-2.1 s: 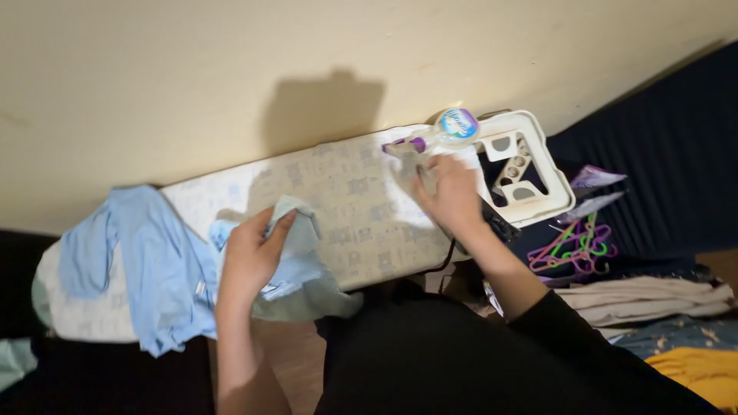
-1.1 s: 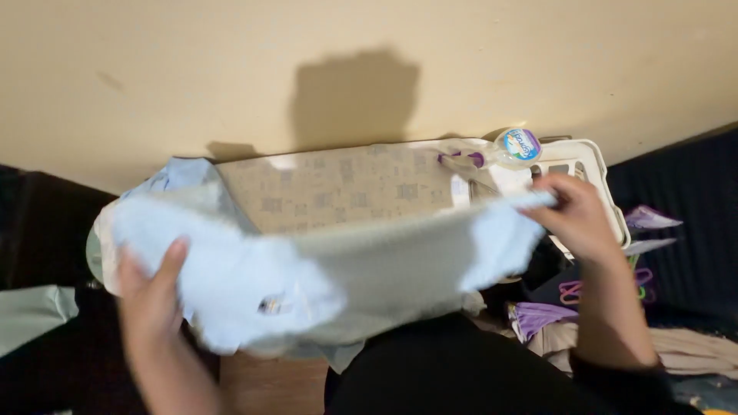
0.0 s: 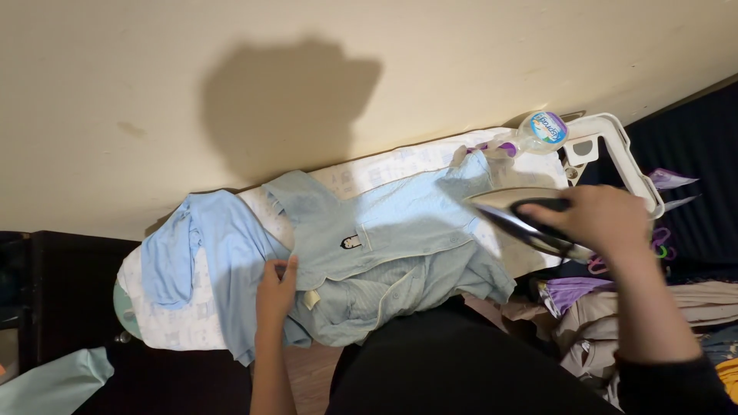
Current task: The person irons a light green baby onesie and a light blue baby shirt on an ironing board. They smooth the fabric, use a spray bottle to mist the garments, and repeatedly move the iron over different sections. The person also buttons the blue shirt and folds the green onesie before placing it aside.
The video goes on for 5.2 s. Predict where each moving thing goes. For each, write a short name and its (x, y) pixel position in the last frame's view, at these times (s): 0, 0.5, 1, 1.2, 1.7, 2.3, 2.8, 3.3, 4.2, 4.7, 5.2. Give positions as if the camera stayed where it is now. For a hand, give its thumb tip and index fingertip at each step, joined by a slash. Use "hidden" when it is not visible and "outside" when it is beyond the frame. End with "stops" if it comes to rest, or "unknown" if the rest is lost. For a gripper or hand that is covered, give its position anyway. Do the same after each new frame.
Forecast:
pale blue-green baby onesie with penguin patch: (386, 244) (374, 267) (374, 245) (377, 251) (380, 261) (384, 240) (377, 249) (375, 253) (379, 249) (393, 255) (407, 241)
black clothes iron: (536, 225) (357, 235) (439, 200) (424, 206) (364, 217) (475, 192) (413, 208) (362, 204) (441, 194) (414, 218) (561, 217)
left hand: (294, 261)/(287, 269) (281, 271)/(265, 264) (280, 275)/(272, 264) (282, 275)/(273, 265) (280, 278)/(269, 267) (273, 279)/(267, 269) (267, 282)/(267, 267) (268, 287)/(261, 275) (272, 285)/(266, 275) (296, 270)/(291, 254) (366, 258)/(348, 231)
right hand: (522, 216)/(562, 208) (324, 257)/(351, 244) (413, 187)/(443, 188) (399, 231)/(426, 212) (332, 250)/(353, 230) (442, 184)/(473, 183) (381, 228)/(406, 211) (322, 220)/(347, 209) (408, 204)/(439, 193) (379, 235)/(405, 218) (524, 201)/(556, 204)

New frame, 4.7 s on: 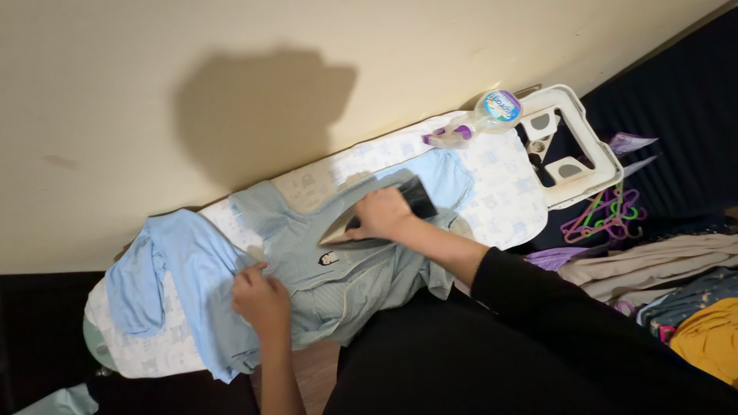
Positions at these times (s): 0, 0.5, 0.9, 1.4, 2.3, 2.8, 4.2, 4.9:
pale blue-green baby onesie with penguin patch: (363, 256) (377, 240) (380, 229) (380, 229) (407, 231) (409, 235) (404, 229) (406, 229)
black clothes iron: (378, 217) (523, 198) (581, 163) (583, 144) (599, 141) stops
left hand: (270, 283)/(263, 268) (342, 261)/(321, 236) (324, 250)/(299, 235) (292, 273)/(253, 275) (349, 306)/(345, 305) (387, 285)/(386, 270) (412, 258)/(404, 257) (409, 265)/(402, 249)
right hand: (350, 237)/(374, 217) (488, 187)/(518, 186) (559, 136)/(587, 144) (564, 112)/(593, 120) (510, 205)/(508, 196) (445, 241)/(435, 225) (420, 256)/(416, 248) (418, 255)/(418, 245)

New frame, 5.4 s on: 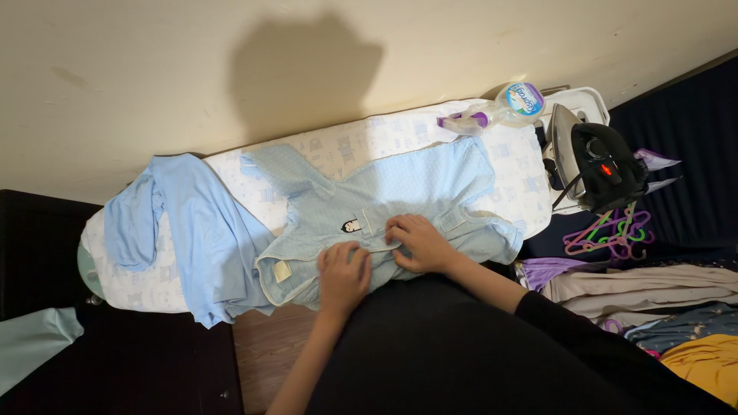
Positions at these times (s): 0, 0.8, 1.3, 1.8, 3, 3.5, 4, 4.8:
left hand: (369, 259)/(365, 252) (362, 256)/(359, 253) (360, 253)/(356, 249) (360, 254)/(355, 250) (363, 254)/(360, 243) (357, 254)/(344, 251) (323, 205)/(303, 212) (294, 203)/(277, 202)
right hand: (395, 253)/(392, 242) (372, 256)/(371, 246) (371, 251)/(370, 243) (366, 257)/(367, 242) (371, 245)/(374, 240) (399, 232)/(399, 217) (465, 170)/(483, 168) (597, 146)/(624, 131)

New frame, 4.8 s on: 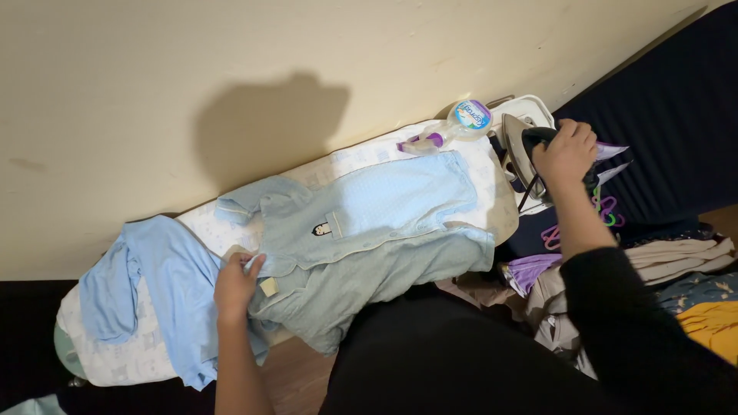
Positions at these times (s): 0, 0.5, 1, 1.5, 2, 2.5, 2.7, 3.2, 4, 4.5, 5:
pale blue-green baby onesie with penguin patch: (363, 236) (361, 241) (352, 251) (340, 258) (348, 246) (351, 247) (358, 242) (373, 228) (383, 226) (322, 230) (277, 241)
black clothes iron: (548, 161) (562, 159) (400, 208) (311, 223) (413, 193) (432, 191) (465, 191) (551, 161) (563, 151) stops
left hand: (264, 255)/(248, 256) (261, 267)/(253, 262) (255, 270)/(246, 262) (250, 275)/(241, 269) (249, 274)/(241, 268) (238, 313)/(227, 290) (275, 334)/(255, 319) (323, 311)/(311, 308) (301, 285)/(303, 268) (164, 301)/(167, 280) (97, 286)/(97, 269)
right hand: (542, 145)/(562, 127) (555, 140)/(578, 137) (374, 218)/(404, 202) (283, 228)/(311, 217) (393, 182)/(426, 177) (410, 196)/(437, 183) (438, 188)/(461, 176) (535, 143)/(556, 133) (467, 270)/(474, 264) (521, 161)/(515, 158) (501, 171)/(489, 185)

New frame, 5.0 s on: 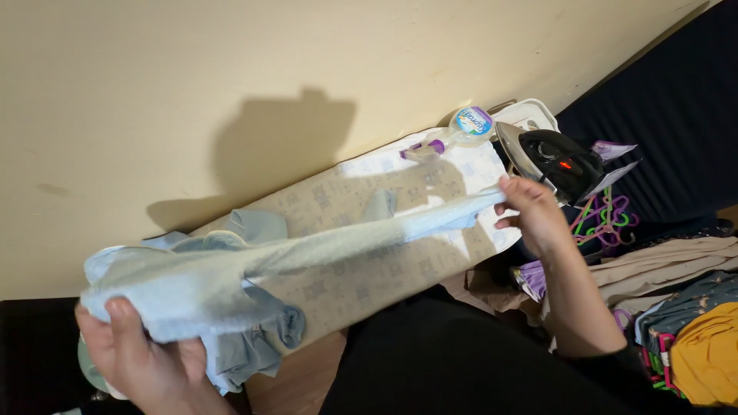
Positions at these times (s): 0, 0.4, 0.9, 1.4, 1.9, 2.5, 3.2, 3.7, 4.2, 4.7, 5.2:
pale blue-green baby onesie with penguin patch: (288, 256) (259, 164) (341, 236) (344, 244) (347, 243) (352, 237) (358, 227) (351, 234) (356, 235) (335, 239) (330, 237)
black clothes iron: (551, 161) (551, 161) (551, 161) (551, 161) (551, 161) (551, 161) (551, 161) (550, 152) (544, 190) (336, 273) (344, 274)
clear spray bottle with purple nozzle: (460, 130) (460, 130) (460, 130) (473, 127) (483, 192) (518, 249) (485, 168) stops
light blue long-sleeved baby shirt: (236, 352) (236, 352) (236, 352) (236, 352) (193, 307) stops
left hand: (125, 303)/(125, 287) (24, 190)/(15, 180) (280, 327)/(254, 326) (265, 321)/(235, 315) (233, 355)/(192, 347) (249, 286)/(254, 293) (272, 269)/(238, 267) (278, 293)/(271, 303) (275, 288)/(269, 298) (257, 297)/(243, 304) (252, 294)/(239, 301)
right hand: (504, 181)/(492, 195) (515, 65)/(513, 86) (461, 225)/(470, 213) (454, 157)/(431, 142) (467, 206)/(444, 189) (487, 249)/(491, 251) (463, 149)/(483, 114) (544, 132)/(575, 122) (550, 188)/(582, 167) (325, 291)/(349, 267) (337, 289)/(365, 268)

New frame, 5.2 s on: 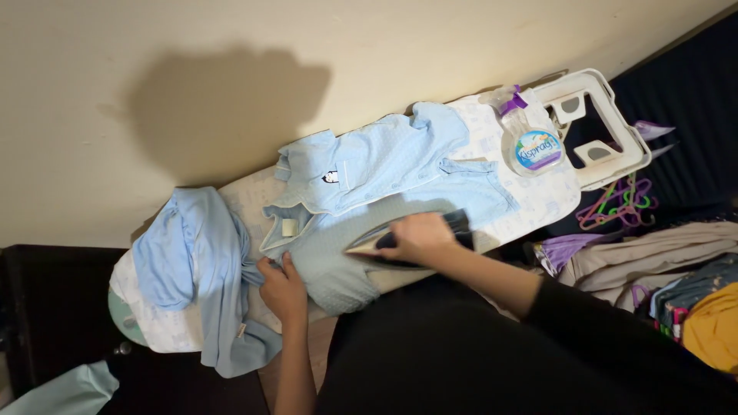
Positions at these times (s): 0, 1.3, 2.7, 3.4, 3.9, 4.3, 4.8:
pale blue-green baby onesie with penguin patch: (375, 203) (377, 206) (381, 203) (381, 203) (381, 203) (387, 199) (398, 205)
black clothes iron: (409, 242) (384, 252) (371, 243) (487, 224) (481, 221) (607, 218) (656, 151)
left hand: (288, 255)/(274, 261) (277, 252)/(268, 261) (248, 264)/(243, 271) (319, 264)/(307, 247) (349, 259)/(328, 234) (333, 259)/(290, 248) (328, 250)/(330, 242)
right hand: (380, 256)/(406, 237) (363, 268)/(385, 250) (344, 263)/(367, 240) (454, 222)/(479, 211) (442, 225)/(468, 218) (555, 218)/(580, 213) (615, 135)/(639, 143)

